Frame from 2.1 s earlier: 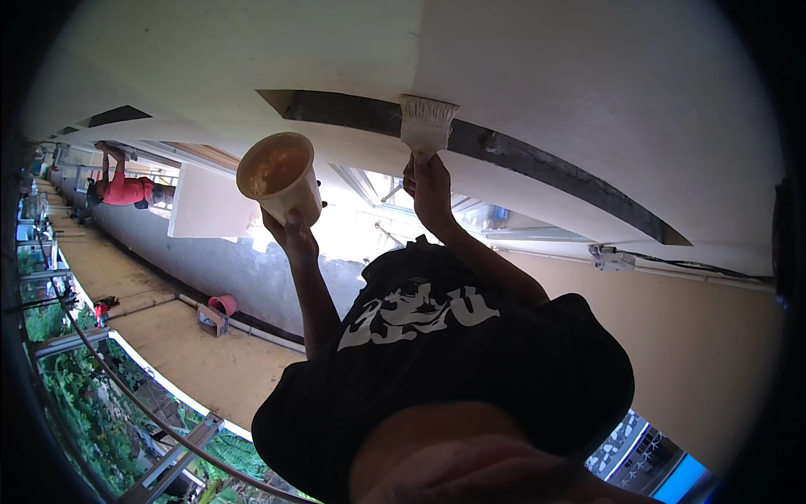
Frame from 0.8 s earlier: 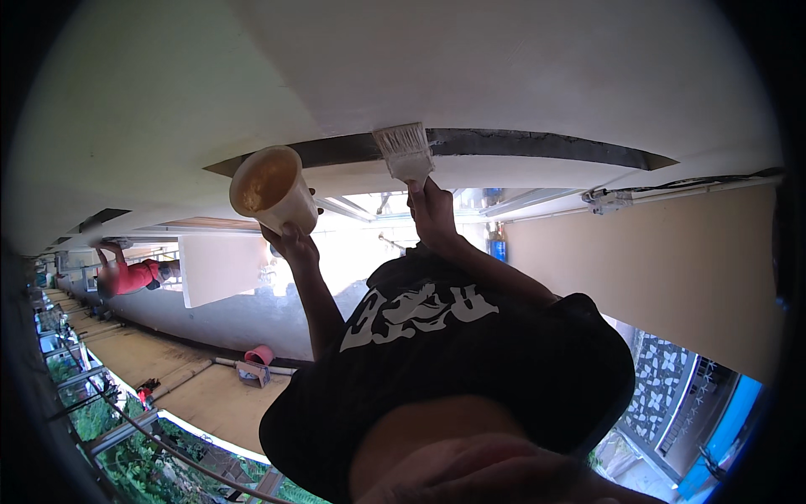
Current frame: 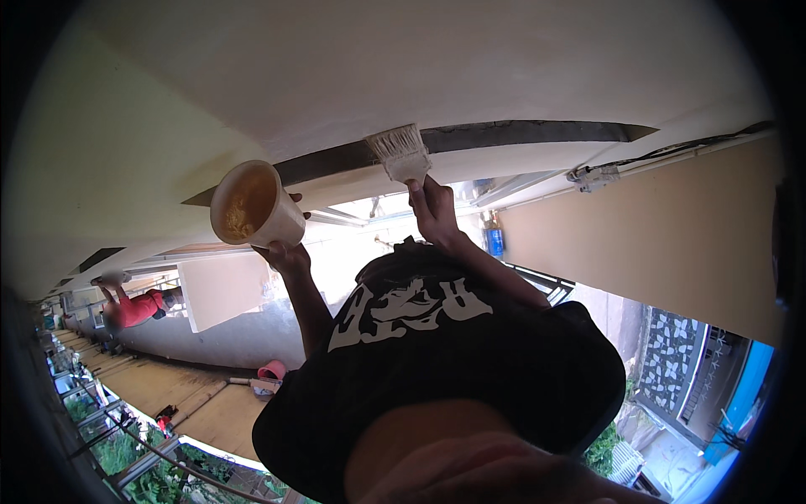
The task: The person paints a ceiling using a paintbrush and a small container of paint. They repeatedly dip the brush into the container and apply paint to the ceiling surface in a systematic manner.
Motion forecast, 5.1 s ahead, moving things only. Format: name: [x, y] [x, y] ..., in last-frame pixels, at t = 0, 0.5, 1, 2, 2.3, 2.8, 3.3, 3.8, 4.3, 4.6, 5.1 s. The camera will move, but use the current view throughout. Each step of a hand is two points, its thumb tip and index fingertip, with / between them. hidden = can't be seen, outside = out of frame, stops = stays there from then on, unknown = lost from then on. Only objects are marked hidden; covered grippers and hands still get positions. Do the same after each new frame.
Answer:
white plastic paint cup: [257, 207] [258, 203] [253, 213] [256, 209] [259, 195] [254, 174] [218, 138] [225, 124] [234, 128] [220, 137] [233, 129]
wide paintbrush with orange-tipped handle: [408, 170] [422, 177] [384, 162] [371, 162] outside [425, 84] hidden hidden hidden hidden hidden
left hand: [269, 244]/[249, 199] [279, 242]/[250, 197] [275, 249]/[242, 211] [276, 241]/[245, 215] [278, 226]/[247, 204] [275, 208]/[249, 179] [232, 184]/[206, 137] [238, 170]/[209, 138] [241, 175]/[211, 141] [226, 185]/[202, 143] [239, 177]/[212, 136]
right hand: [411, 177]/[404, 178] [422, 185]/[413, 186] [377, 175]/[368, 178] [385, 180]/[369, 191] unknown

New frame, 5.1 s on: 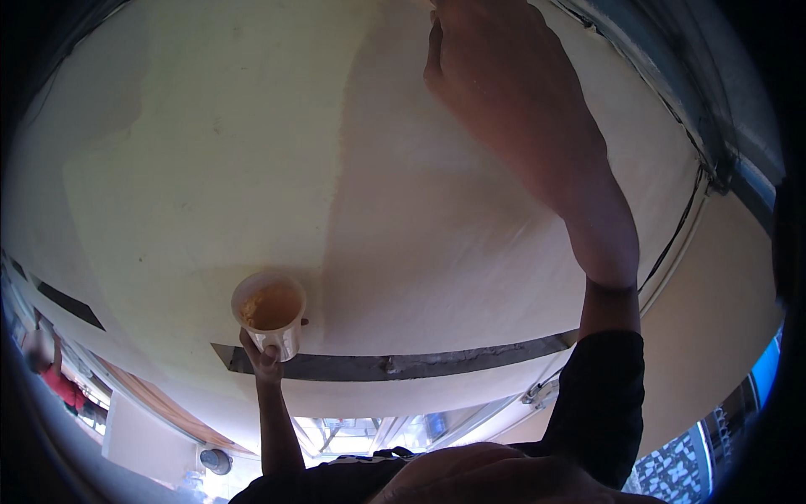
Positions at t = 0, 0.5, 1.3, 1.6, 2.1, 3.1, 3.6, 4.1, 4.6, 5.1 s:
white plastic paint cup: [270, 314] [267, 313] [255, 350] [272, 346] [277, 372] [294, 395] [307, 396] [310, 394] [333, 393] [352, 397]
wide paintbrush with orange-tipped handle: [482, 179] [519, 203] [451, 353] [532, 272] [436, 364] [474, 328] [491, 344] [478, 372] [464, 400] [410, 381]
left hand: [266, 350]/[245, 309] [266, 349]/[246, 314] [262, 388]/[254, 340] [276, 386]/[278, 333] [277, 410]/[281, 359] [307, 417]/[300, 372] [322, 420]/[309, 376] [335, 418]/[319, 375] [349, 430]/[328, 388] [365, 420]/[331, 382]
right hand: [468, 39]/[469, 10] [534, 273]/[534, 204] [457, 380]/[469, 340] [547, 292]/[510, 281] [440, 378]/[423, 378] [482, 337]/[470, 364] [501, 353]/[491, 382] [489, 378]/[477, 403] [470, 410]/[455, 422] [443, 379]/[444, 360]

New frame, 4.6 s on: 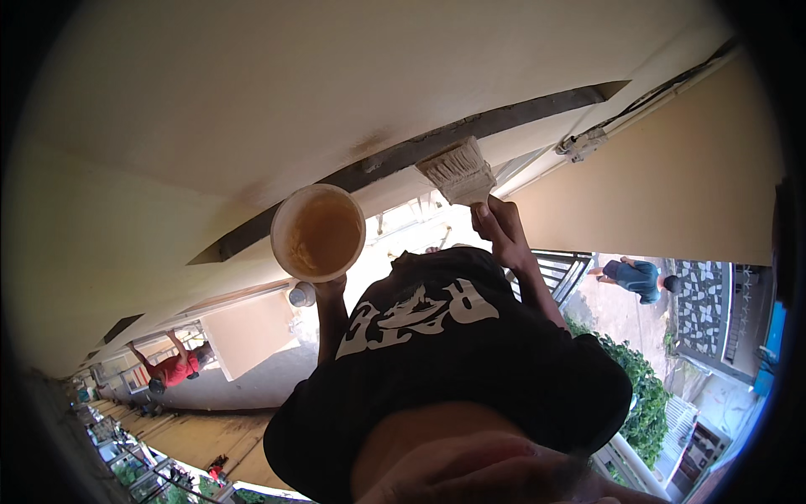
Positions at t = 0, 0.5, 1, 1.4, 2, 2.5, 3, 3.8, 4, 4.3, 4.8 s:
white plastic paint cup: [317, 233] [332, 235] [316, 250] [298, 256] [289, 258] [306, 248] [313, 243] [271, 275] [237, 283] [241, 298] [255, 297]
wide paintbrush with orange-tipped handle: [471, 188] [367, 216] [300, 270] [291, 282] [290, 278] [312, 237] [337, 240] [269, 264] [223, 270] [201, 263] [205, 265]
left hand: [350, 269]/[312, 227] [358, 254]/[302, 231] [343, 256]/[288, 245] [324, 259]/[271, 252] [322, 264]/[272, 258] [331, 253]/[281, 250] [343, 248]/[291, 247] [298, 268]/[258, 279] [259, 275]/[230, 291] [258, 291]/[237, 307] [274, 290]/[252, 302]
right hand: [479, 206]/[468, 218] [412, 200]/[399, 177] [308, 265]/[293, 259] [304, 271]/[285, 276] [294, 277]/[282, 275] [310, 243]/[292, 219] [337, 247]/[317, 249] [276, 273]/[266, 262] [233, 266]/[227, 261] [205, 265]/[202, 263] [215, 274]/[215, 274]

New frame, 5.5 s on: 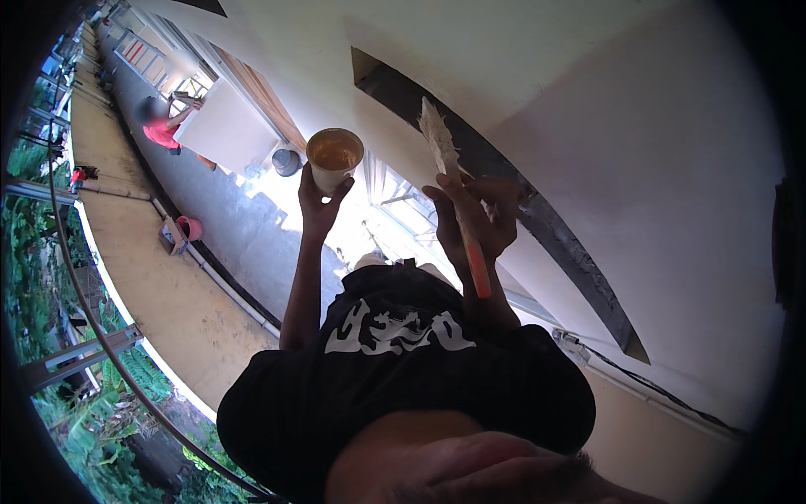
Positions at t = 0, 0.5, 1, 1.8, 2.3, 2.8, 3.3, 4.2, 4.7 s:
white plastic paint cup: [334, 159] [383, 174] [388, 170] [333, 159] [320, 172] [350, 165] [366, 153] [355, 139] [355, 140]
wide paintbrush with orange-tipped handle: [448, 164] [422, 178] [416, 186] [382, 93] [374, 115] [378, 87] [470, 166] [529, 214] [540, 223]
left hand: [352, 180]/[327, 156] [394, 200]/[372, 166] [396, 191]/[374, 157] [346, 174]/[318, 156] [334, 188]/[308, 172] [363, 181]/[341, 160] [378, 171]/[359, 148] [369, 159]/[349, 136] [366, 159]/[347, 135]
right hand: [427, 186]/[441, 176] [418, 197]/[404, 177] [437, 222]/[420, 189] [397, 102]/[390, 101] [392, 142]/[379, 125] [396, 119]/[394, 77] [473, 206]/[482, 185] [520, 239]/[523, 233] [533, 249]/[534, 248]

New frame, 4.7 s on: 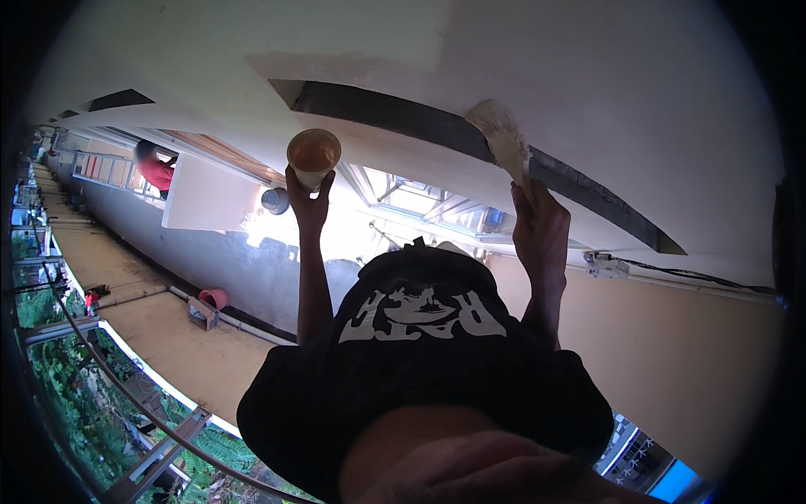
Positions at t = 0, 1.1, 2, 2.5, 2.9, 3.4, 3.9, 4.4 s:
white plastic paint cup: [314, 157] [308, 167] [387, 159] [387, 161] [384, 160] [386, 156] [386, 148] [404, 147]
wide paintbrush with orange-tipped handle: [515, 161] [498, 152] [428, 157] [392, 153] [389, 153] [400, 144] [417, 131] [453, 164]
left hand: [332, 170]/[305, 156] [328, 181]/[303, 168] [397, 181]/[369, 142] [394, 179]/[361, 141] [395, 185]/[358, 146] [401, 184]/[366, 142] [404, 181]/[370, 139] [418, 178]/[387, 136]
right hand: [518, 189]/[520, 188] [511, 191]/[507, 174] [446, 163]/[463, 134] [395, 166]/[401, 136] [395, 166]/[396, 135] [409, 148]/[421, 117] [424, 134]/[419, 113] [448, 162]/[447, 123]

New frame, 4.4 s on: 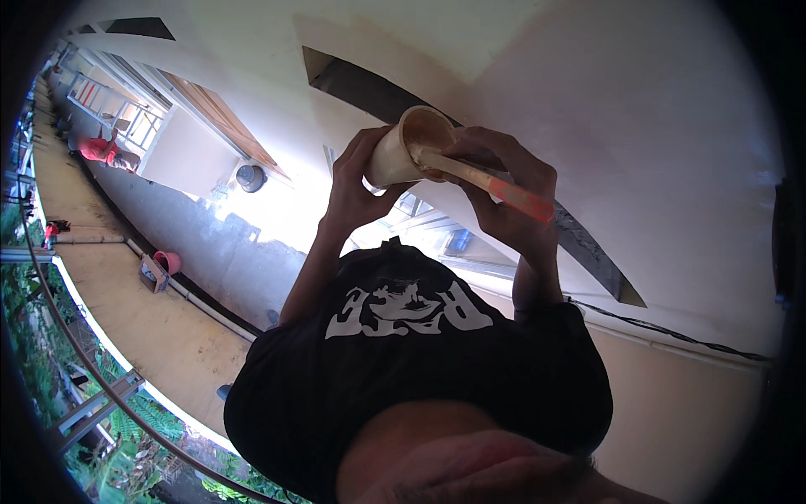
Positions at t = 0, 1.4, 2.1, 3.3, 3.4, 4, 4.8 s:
white plastic paint cup: [412, 147] [403, 130] [406, 129] [392, 132] [392, 133] [365, 134] [354, 137]
wide paintbrush with orange-tipped handle: [463, 170] [625, 15] hidden hidden hidden hidden hidden
left hand: [417, 180]/[400, 133] [411, 158]/[396, 122] [412, 157]/[401, 120] [400, 156]/[388, 124] [400, 156]/[388, 125] [372, 160]/[359, 128] [366, 161]/[349, 126]
right hand: [457, 169]/[469, 132] [600, 16]/[625, 2] unknown

